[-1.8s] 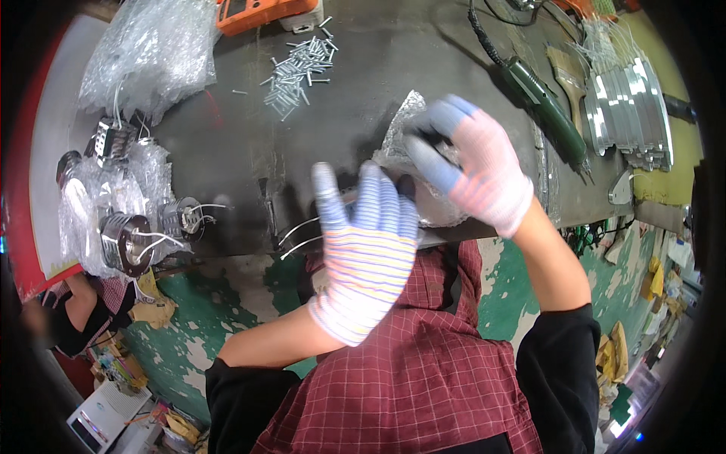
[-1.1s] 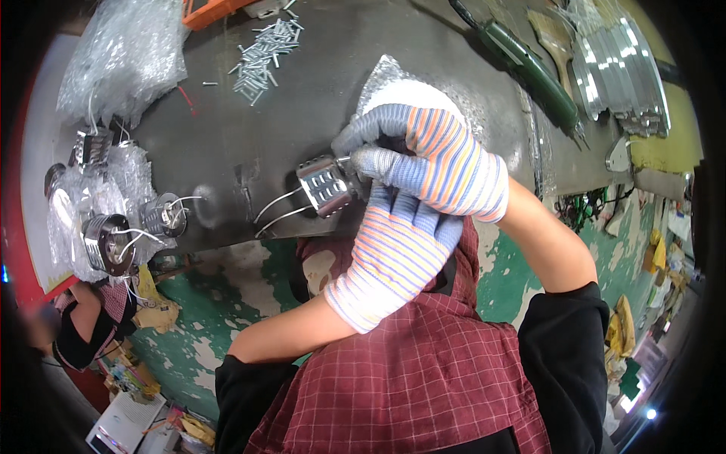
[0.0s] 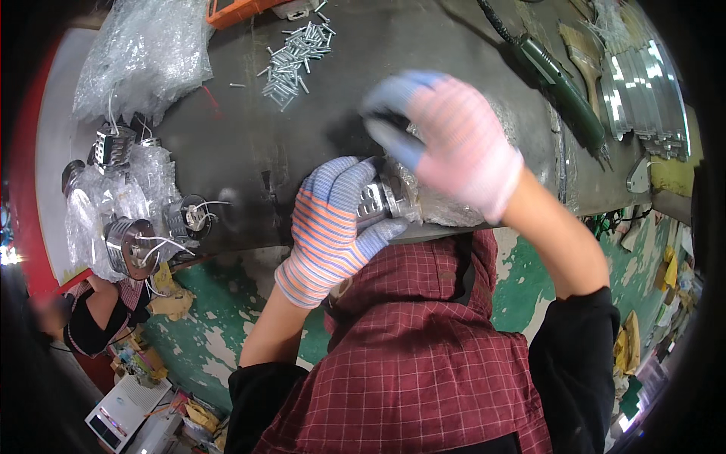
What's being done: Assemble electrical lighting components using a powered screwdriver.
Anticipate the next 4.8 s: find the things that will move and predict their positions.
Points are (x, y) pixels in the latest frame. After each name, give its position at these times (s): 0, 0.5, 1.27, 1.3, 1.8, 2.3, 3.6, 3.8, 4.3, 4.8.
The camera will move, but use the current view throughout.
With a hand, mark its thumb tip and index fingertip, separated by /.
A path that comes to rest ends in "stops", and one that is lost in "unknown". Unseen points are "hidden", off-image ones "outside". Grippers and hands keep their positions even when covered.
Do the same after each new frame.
bubble-wrapped round lamp unit with metal cap: (420, 195) (430, 181) (421, 156) (421, 157) (435, 148) (433, 171) (435, 164) (433, 163) (421, 170) (423, 169)
green electric screwdriver: (561, 96) (561, 96) (561, 96) (561, 96) (561, 96) (556, 82) (530, 168) (527, 165) (520, 165) (520, 164)
left hand: (397, 227)/(375, 165) (400, 222)/(378, 159) (394, 223)/(361, 165) (394, 223)/(361, 166) (396, 225)/(368, 167) (392, 222)/(366, 159) (410, 216)/(402, 176) (406, 217)/(398, 172) (385, 230)/(349, 167) (387, 230)/(354, 166)
right hand: (373, 132)/(371, 115) (326, 82)/(319, 71) (406, 184)/(399, 165) (406, 184)/(400, 165) (409, 200)/(394, 167) (560, 105)/(570, 64) (585, 138)/(577, 130) (579, 135)/(568, 126) (563, 133)/(555, 129) (557, 129)/(553, 128)

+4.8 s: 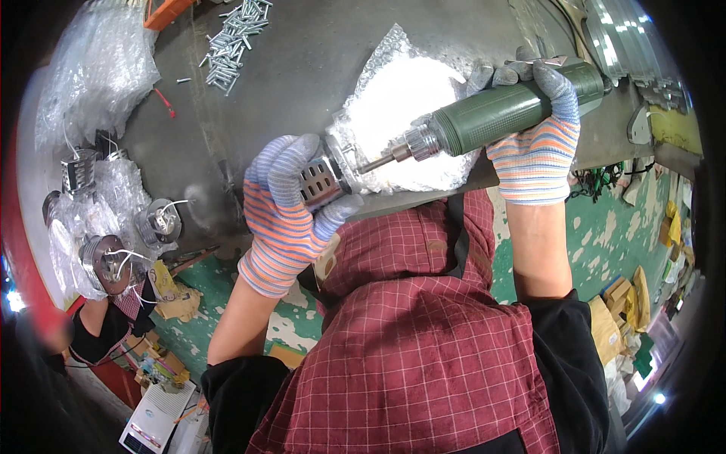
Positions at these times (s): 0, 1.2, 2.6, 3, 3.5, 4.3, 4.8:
bubble-wrapped round lamp unit with metal cap: (388, 132) (391, 137) (399, 133) (423, 142) (416, 143) stops
green electric screwdriver: (501, 113) (509, 100) (533, 99) (578, 150) (536, 138) (529, 134) (524, 127)
left hand: (358, 205)/(308, 142) (357, 205)/(310, 142) (357, 204)/(319, 148) (313, 147)/(369, 173) (381, 221)/(344, 145) (380, 214)/(345, 148) (379, 216)/(347, 149)
right hand: (539, 70)/(535, 69) (558, 66)/(545, 49) (600, 67)/(583, 48) (654, 132)/(637, 100) (589, 109)/(577, 99) (581, 102)/(571, 92) (564, 91)/(557, 87)

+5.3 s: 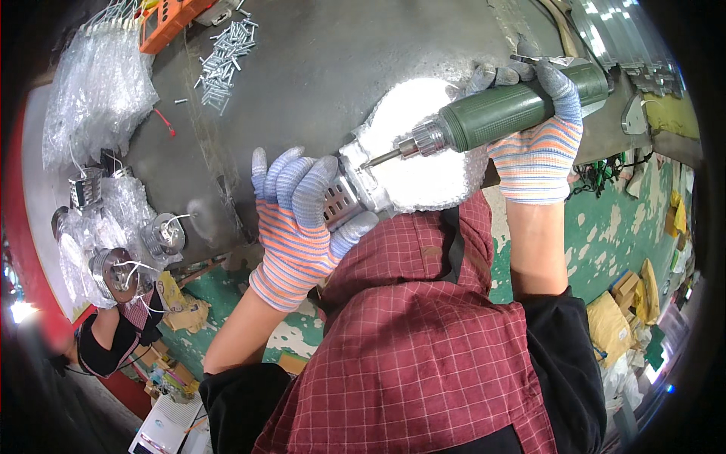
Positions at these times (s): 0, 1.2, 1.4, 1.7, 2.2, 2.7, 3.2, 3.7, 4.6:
bubble-wrapped round lamp unit with metal cap: (408, 157) (397, 154) (400, 154) (408, 152) (408, 155) (424, 165) (167, 242) (67, 291) (61, 279)
green electric screwdriver: (505, 112) (493, 107) (491, 107) (497, 99) (515, 26) (529, 39) stops
left hand: (371, 221)/(333, 162) (375, 227)/(336, 165) (373, 228)/(336, 167) (374, 221)/(341, 163) (384, 203)/(353, 142) (387, 183)/(377, 128) (237, 353)/(157, 276) (83, 296)/(72, 280) (108, 323)/(99, 323)
right hand: (547, 68)/(542, 66) (536, 62)/(527, 58) (531, 60)/(524, 62) (531, 49)/(520, 53) (520, 49)/outside (425, 174)/(369, 115) (105, 145)/(154, 4) (35, 222)/(50, 212) (106, 217)/(106, 183)

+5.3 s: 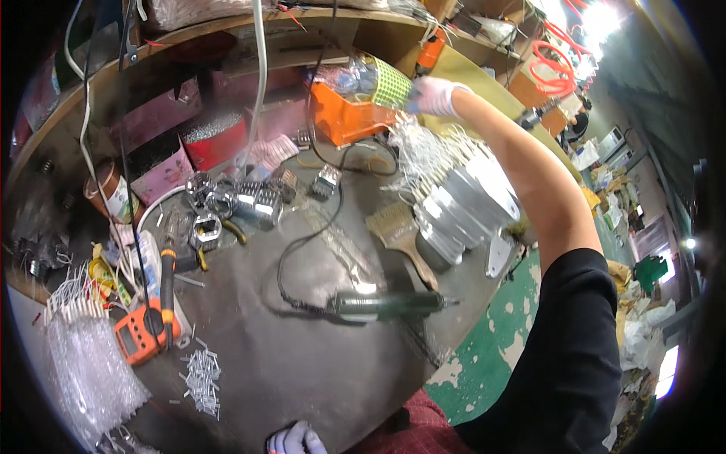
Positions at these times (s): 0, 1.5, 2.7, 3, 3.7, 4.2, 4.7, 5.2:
bubble-wrapped round lamp unit with white wires: hidden (272, 389) (282, 429) (282, 412) (308, 409) (302, 427) (297, 436) (304, 438)
left hand: (313, 431)/(305, 424) outside/(224, 439) (271, 441)/(243, 430) (265, 431)/(235, 414) (274, 422)/(266, 405) (306, 434)/(249, 426) (343, 427)/(264, 426) (354, 437)/(280, 420)
right hand: (405, 111)/(412, 105) (276, 426)/(239, 338) (317, 433)/(296, 437) (331, 438)/(322, 442) (344, 403)/(341, 406) (336, 434)/(334, 415) (334, 444)/(332, 424) (346, 407)/(344, 398)

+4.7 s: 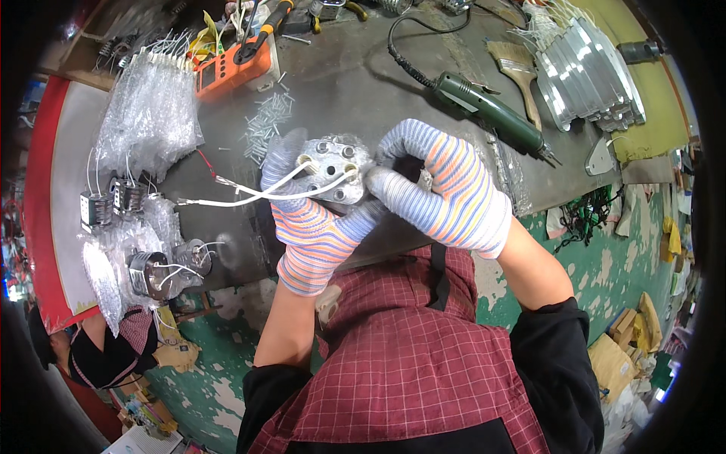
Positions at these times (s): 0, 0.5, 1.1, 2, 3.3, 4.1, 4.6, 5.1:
bubble-wrapped round lamp unit with white wires: (336, 173) (343, 166) (346, 171) (287, 238) (302, 241) (283, 241) stops
perforated metal cap: hidden hidden hidden hidden (432, 186) (381, 205) (368, 210) (348, 221)
left hand: (393, 193)/(306, 137) (402, 196)/(329, 134) (385, 199)/(306, 127) (356, 253)/(337, 210) (386, 217)/(386, 209) (352, 244)/(336, 212) (347, 249)/(328, 215) (351, 258)/(323, 212)
right hand: (375, 186)/(386, 163) (411, 160)/(412, 156) (390, 190)/(401, 177) (403, 215)/(415, 201) (444, 203)/(429, 155) (400, 223)/(370, 182) (387, 228)/(359, 187) (359, 233)/(331, 192)

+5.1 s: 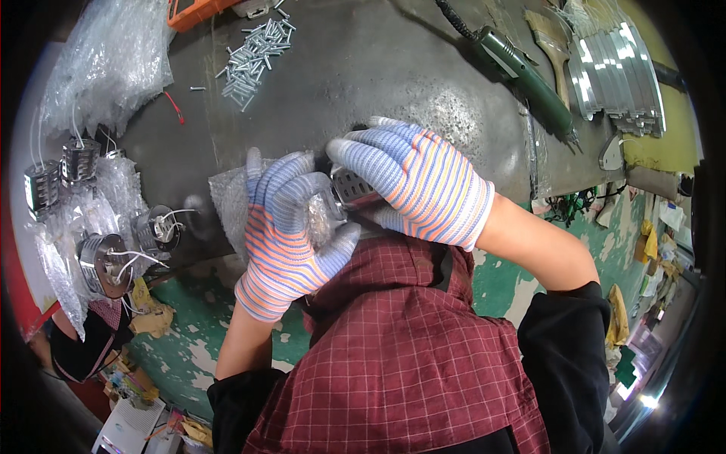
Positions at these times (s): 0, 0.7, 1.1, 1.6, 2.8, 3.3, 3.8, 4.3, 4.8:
bubble-wrapped round lamp unit with white wires: (272, 209) (273, 199) (278, 199) (280, 199) (272, 206) (264, 207) (291, 226) (302, 250) (372, 178)
perforated metal cap: (356, 187) (347, 197) (341, 198) (350, 193) (352, 192) (353, 189) (348, 187) (324, 175) (274, 173)
left hand: (353, 230)/(325, 175) (364, 217)/(356, 155) (363, 217)/(349, 156) (363, 221)/(352, 160) (361, 219)/(357, 158) (366, 215)/(366, 153) (313, 215)/(323, 148) (327, 210)/(328, 148) (311, 196)/(247, 158)
right hand: (368, 203)/(338, 149) (393, 188)/(385, 169) (388, 198)/(381, 185) (423, 133)/(429, 118) (391, 201)/(392, 174) (433, 195)/(420, 179) (382, 221)/(380, 179) (393, 235)/(398, 178) (406, 211)/(404, 167)

